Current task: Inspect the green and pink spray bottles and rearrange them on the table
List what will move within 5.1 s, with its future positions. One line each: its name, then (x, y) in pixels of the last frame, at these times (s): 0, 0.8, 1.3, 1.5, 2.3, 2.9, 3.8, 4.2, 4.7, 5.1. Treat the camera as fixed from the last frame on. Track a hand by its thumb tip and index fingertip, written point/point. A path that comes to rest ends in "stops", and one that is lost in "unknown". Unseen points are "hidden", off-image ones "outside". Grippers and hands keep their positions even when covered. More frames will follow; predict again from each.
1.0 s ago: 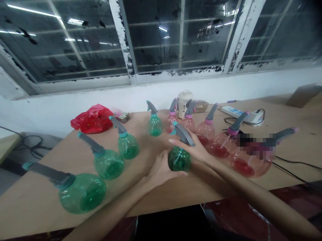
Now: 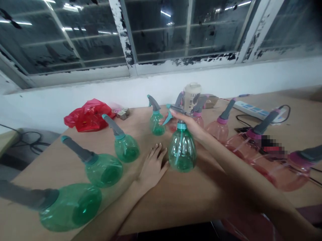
green spray bottle: (182, 145) (180, 150) (180, 149) (183, 151) (180, 149) (182, 153) (180, 149) (181, 150) (181, 145) (182, 144)
right hand: (172, 111)/(166, 118) (165, 121)/(161, 123) (167, 119)/(163, 124) (167, 120)/(165, 127) (167, 120)/(164, 126) (169, 118)/(168, 129) (164, 127)/(160, 126) (167, 121)/(167, 130) (168, 120)/(166, 120) (166, 123)/(167, 125)

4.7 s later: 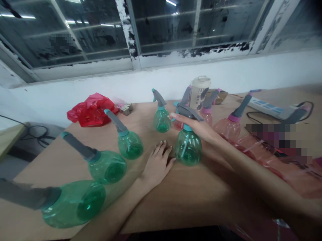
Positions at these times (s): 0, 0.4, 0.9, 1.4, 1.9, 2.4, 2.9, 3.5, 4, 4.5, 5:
green spray bottle: (188, 143) (189, 142) (193, 141) (172, 138) (149, 130) (148, 130) stops
green spray bottle: (162, 118) (162, 118) (162, 118) (162, 118) (162, 118) (162, 118) (161, 119) (165, 124) (190, 149) (203, 159) (195, 159)
left hand: (174, 159)/(171, 148) (174, 159)/(171, 146) (174, 159)/(170, 145) (176, 185)/(173, 165) (169, 206)/(168, 181) (168, 205)/(167, 179) (168, 205)/(167, 179) (168, 203)/(166, 178) (170, 183)/(169, 166) (176, 161)/(176, 152) (175, 162)/(176, 152)
right hand: (174, 116)/(172, 116) (172, 120)/(173, 122) (179, 111)/(175, 114) (156, 120)/(155, 111) (133, 115)/(135, 109) (141, 127)/(143, 107) (161, 112)/(165, 107) (162, 114)/(167, 114) (187, 140)/(194, 134) (199, 153)/(204, 119) (188, 126)/(185, 119)

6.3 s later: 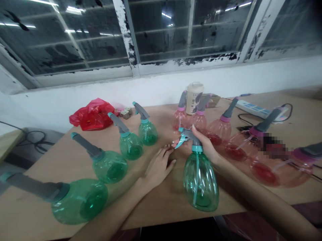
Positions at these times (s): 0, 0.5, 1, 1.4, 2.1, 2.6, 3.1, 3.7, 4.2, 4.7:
green spray bottle: (200, 175) (202, 177) (199, 176) (199, 174) (200, 176) (202, 175) (200, 172) (202, 176) (199, 169) (199, 171)
right hand: (192, 127)/(177, 133) (191, 127)/(178, 134) (195, 126)/(183, 138) (196, 126)/(179, 132) (191, 134)/(178, 136) (192, 132)/(183, 137) (194, 129)/(181, 130) (197, 127)/(186, 137) (198, 125)/(185, 129) (195, 127)/(182, 130)

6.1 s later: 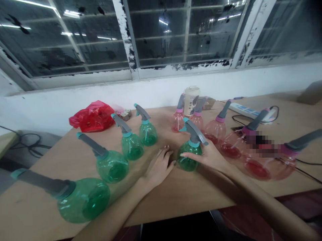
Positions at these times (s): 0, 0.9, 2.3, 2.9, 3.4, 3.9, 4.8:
green spray bottle: (189, 152) (164, 131) (168, 123) stops
pink spray bottle: (179, 119) (179, 119) (182, 119) (183, 95) (181, 150) (176, 166) (173, 161)
left hand: (174, 161)/(173, 152) (175, 165)/(175, 159) (186, 104)/(182, 94) (187, 67)/(181, 55) (188, 138)/(184, 125) (184, 151)/(171, 135) (178, 144)/(183, 131)
right hand: (184, 155)/(185, 134) (163, 135)/(173, 120) (210, 162)/(209, 158) (218, 173)/(214, 168) (212, 181)/(208, 176) (204, 178)/(202, 172) (182, 146)/(180, 146)

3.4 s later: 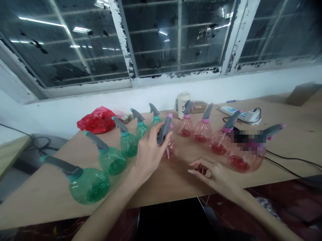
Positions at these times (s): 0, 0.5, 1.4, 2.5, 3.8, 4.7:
pink spray bottle: (168, 146) (165, 160) (164, 156) (164, 164) (163, 169) (161, 173)
left hand: (169, 134)/(165, 124) (169, 146)/(159, 133) (166, 141)/(170, 130) (157, 131)/(162, 137) (154, 135)/(163, 138) (152, 133)/(165, 138)
right hand: (192, 171)/(191, 168) (187, 169)/(187, 166) (173, 145)/(172, 145) (175, 146)/(173, 143) (177, 144)/(175, 142) (178, 142)/(177, 142)

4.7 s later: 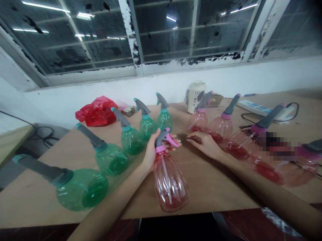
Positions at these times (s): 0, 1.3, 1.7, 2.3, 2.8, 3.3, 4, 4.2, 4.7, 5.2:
pink spray bottle: (169, 177) (173, 185) (171, 178) (171, 180) (172, 181) (171, 177) (170, 179) (170, 182) (170, 171) (178, 158)
left hand: (159, 129)/(175, 136) (166, 135)/(174, 144) (161, 131)/(173, 136) (163, 132)/(176, 137) (166, 136)/(170, 144) (165, 133)/(174, 136) (164, 133)/(174, 138) (165, 135)/(171, 143) (162, 130)/(169, 132) (192, 142)/(186, 124)
right hand: (189, 140)/(187, 139) (182, 151)/(180, 141) (184, 151)/(181, 142) (186, 148)/(182, 142) (186, 149)/(182, 142) (186, 148)/(182, 142) (186, 149)/(182, 142) (186, 149)/(182, 143) (186, 148)/(183, 143) (190, 141)/(187, 139)

